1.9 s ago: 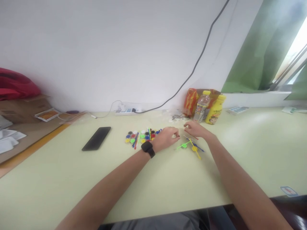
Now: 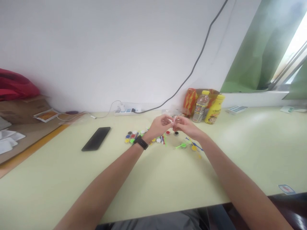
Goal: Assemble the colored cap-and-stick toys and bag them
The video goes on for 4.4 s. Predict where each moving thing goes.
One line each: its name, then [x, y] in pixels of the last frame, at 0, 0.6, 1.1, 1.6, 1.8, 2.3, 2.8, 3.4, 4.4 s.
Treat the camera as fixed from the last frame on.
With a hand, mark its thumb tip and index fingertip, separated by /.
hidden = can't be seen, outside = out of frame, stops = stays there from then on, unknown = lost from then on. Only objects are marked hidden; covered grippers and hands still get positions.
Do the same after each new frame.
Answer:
white cap: [172, 123] [175, 141] hidden hidden hidden hidden hidden hidden hidden
white stick: [174, 119] [185, 131] hidden hidden hidden hidden hidden hidden hidden
green cap: [184, 145] [184, 145] [179, 135] [175, 125] [175, 127] [176, 139] [174, 137] [172, 135] [172, 135]
green stick: [179, 146] [179, 146] [182, 135] [176, 121] [177, 126] [189, 132] hidden hidden hidden
blue cap: [194, 144] [194, 144] [194, 144] [194, 144] [194, 144] [194, 144] [194, 144] [175, 126] [170, 141]
blue stick: [198, 148] [198, 148] [198, 148] [198, 148] [198, 148] [198, 148] [198, 147] [177, 122] [184, 132]
left hand: [175, 125]/[174, 121] [176, 143]/[176, 141] [171, 128]/[172, 128] [176, 129]/[177, 126] [175, 131]/[175, 129] [177, 142]/[180, 140] [174, 135]/[175, 133] [178, 129]/[179, 127] [173, 145]/[169, 138]
right hand: [172, 125]/[173, 124] [184, 133]/[184, 133] [179, 135]/[181, 136] [177, 127]/[177, 125] [178, 127]/[175, 126] [192, 136]/[191, 136] [195, 146]/[194, 144] [179, 128]/[178, 127] [194, 151]/[196, 148]

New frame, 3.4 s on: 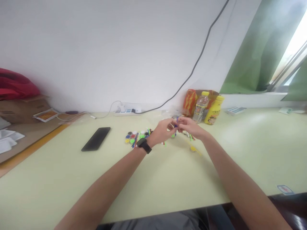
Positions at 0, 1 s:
blue cap: [176, 127] [170, 141]
blue stick: [177, 123] [184, 132]
left hand: [178, 129]/[179, 128] [173, 145]/[169, 138]
right hand: [179, 128]/[178, 127] [194, 152]/[196, 148]

